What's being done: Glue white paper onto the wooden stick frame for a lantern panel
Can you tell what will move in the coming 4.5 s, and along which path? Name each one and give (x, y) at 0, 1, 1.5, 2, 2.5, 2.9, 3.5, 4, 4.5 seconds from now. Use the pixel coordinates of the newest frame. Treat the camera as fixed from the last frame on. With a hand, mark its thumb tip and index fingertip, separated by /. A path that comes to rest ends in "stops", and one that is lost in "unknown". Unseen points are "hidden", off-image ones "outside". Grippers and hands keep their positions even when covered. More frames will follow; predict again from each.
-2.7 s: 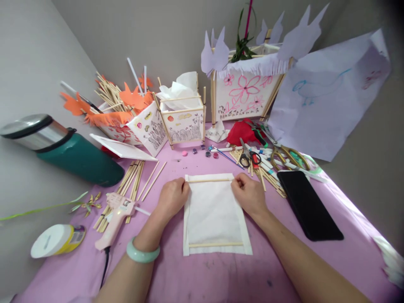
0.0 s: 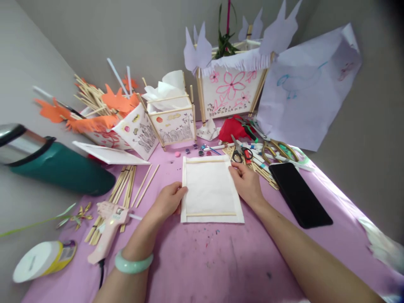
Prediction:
white paper panel with wooden stick frame: (211, 188) (208, 203) (205, 206) (205, 207) (206, 207) (207, 206) (202, 209) (200, 199) (202, 199)
left hand: (188, 187)/(187, 195) (183, 242)/(187, 237) (175, 240)/(175, 238) (170, 238)/(175, 241) (176, 239)/(177, 244) (179, 232)/(172, 232) (150, 195)/(153, 192) (157, 177)/(157, 176) (165, 180)/(165, 177)
right hand: (231, 167)/(229, 165) (244, 223)/(243, 221) (240, 231)/(242, 234) (245, 230)/(244, 234) (245, 230)/(245, 235) (246, 225)/(248, 224) (262, 182)/(252, 178) (238, 172)/(239, 166) (239, 174)/(240, 167)

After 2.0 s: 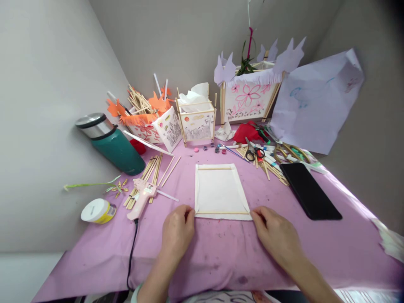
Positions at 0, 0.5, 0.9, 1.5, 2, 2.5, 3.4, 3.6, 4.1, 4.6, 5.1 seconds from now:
white paper panel with wooden stick frame: (220, 190) (221, 190) (223, 185) (223, 175) (219, 176) (220, 178) (220, 178) (220, 178) (221, 177) (223, 166) (220, 194)
left hand: (190, 211)/(193, 215) (195, 211)/(195, 217) (201, 200)/(194, 202) (190, 158)/(191, 159) (189, 155)/(187, 156) (194, 159)/(192, 158) (191, 162)/(191, 158) (191, 161)/(192, 158) (190, 160)/(192, 157) (189, 159)/(191, 154) (184, 210)/(190, 202)
right hand: (255, 212)/(254, 218) (255, 212)/(255, 218) (256, 202)/(257, 204) (270, 157)/(262, 157) (251, 157)/(252, 155) (252, 159)/(253, 157) (254, 160)/(253, 160) (254, 161)/(253, 160) (254, 160)/(253, 158) (260, 160)/(261, 155) (268, 211)/(263, 206)

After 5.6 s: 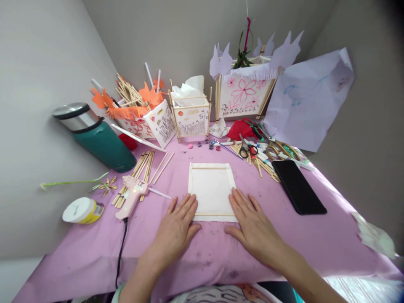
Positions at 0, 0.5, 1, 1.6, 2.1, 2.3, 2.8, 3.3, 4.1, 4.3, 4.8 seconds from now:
pink hot glue gun: (134, 191) (134, 191) (121, 186) (245, 226) (237, 224) (223, 226) (212, 223) (212, 223) (224, 226) (226, 227) (243, 228)
left hand: (196, 221)/(199, 201) (166, 211)/(167, 194) (125, 202)/(115, 193) (235, 260)/(232, 228) (186, 227)/(192, 221) stops
right hand: (230, 222)/(231, 195) (209, 202)/(214, 180) (213, 194)/(211, 180) (230, 227)/(223, 211) (228, 228)/(224, 256) (212, 232)/(218, 271) (206, 232)/(211, 265) (205, 231)/(204, 250) (218, 232)/(218, 255) (220, 234)/(221, 257) (235, 232)/(235, 258)

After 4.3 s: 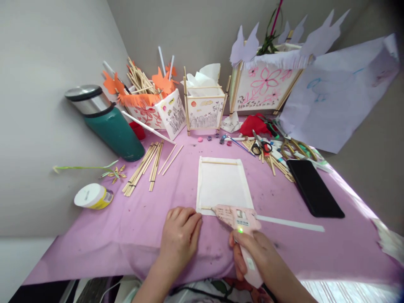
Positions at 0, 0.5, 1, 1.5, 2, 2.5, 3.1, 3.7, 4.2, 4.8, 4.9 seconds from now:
pink hot glue gun: (241, 223) (260, 226) (277, 231) (292, 236) (300, 238) (286, 241) (158, 168) (140, 176) stops
left hand: (198, 220)/(204, 216) (198, 220)/(204, 216) (198, 220)/(204, 216) (198, 220)/(203, 216) (199, 220)/(203, 216) (199, 225)/(207, 219) (163, 190)/(161, 191) (181, 198)/(180, 193) (220, 215)/(220, 211) (220, 215)/(220, 220) (218, 213)/(219, 217)
right hand: (234, 230)/(234, 253) (250, 229)/(248, 255) (265, 235)/(262, 257) (279, 237)/(275, 258) (284, 238)/(281, 261) (272, 243)/(258, 255) (233, 224)/(227, 214) (263, 224)/(256, 221) (260, 220)/(253, 222) (256, 219)/(253, 222) (256, 218)/(254, 221)

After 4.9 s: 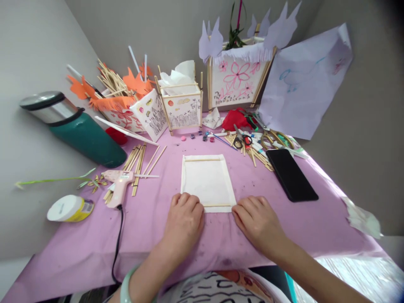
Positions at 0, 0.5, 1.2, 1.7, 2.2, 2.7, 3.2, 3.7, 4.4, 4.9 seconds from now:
left hand: (201, 210)/(202, 214) (197, 208)/(203, 209) (199, 209)/(200, 212) (206, 208)/(203, 209) (200, 203)/(209, 203) (213, 205)/(216, 208) (219, 209)/(215, 211) (216, 205)/(214, 211) (214, 199)/(214, 204) (215, 199)/(214, 200)
right hand: (236, 210)/(235, 214) (236, 208)/(235, 211) (243, 209)/(244, 204) (242, 211)/(237, 213) (240, 212)/(237, 214) (241, 212)/(234, 210) (240, 209)/(235, 207) (236, 211)/(234, 212) (235, 200)/(233, 196) (230, 198)/(230, 197)

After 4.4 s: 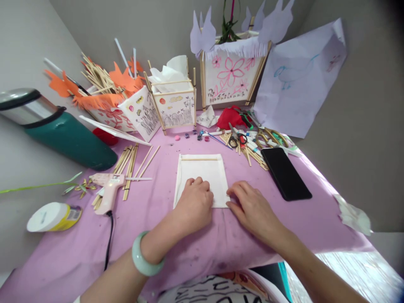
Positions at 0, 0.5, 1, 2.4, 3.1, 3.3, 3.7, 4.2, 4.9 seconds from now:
left hand: (209, 201)/(209, 207) (210, 201)/(209, 203) (181, 203)/(179, 199) (173, 204)/(176, 206) (173, 201)/(175, 202) (172, 198)/(177, 195) (183, 216)/(192, 205) (190, 214)/(196, 204) (197, 213)/(203, 207)
right hand: (230, 202)/(228, 197) (225, 200)/(225, 199) (217, 203)/(213, 203) (203, 202)/(202, 208) (189, 214)/(183, 212) (188, 212)/(180, 209) (204, 210)/(193, 204) (210, 212)/(202, 204) (211, 212)/(206, 210)

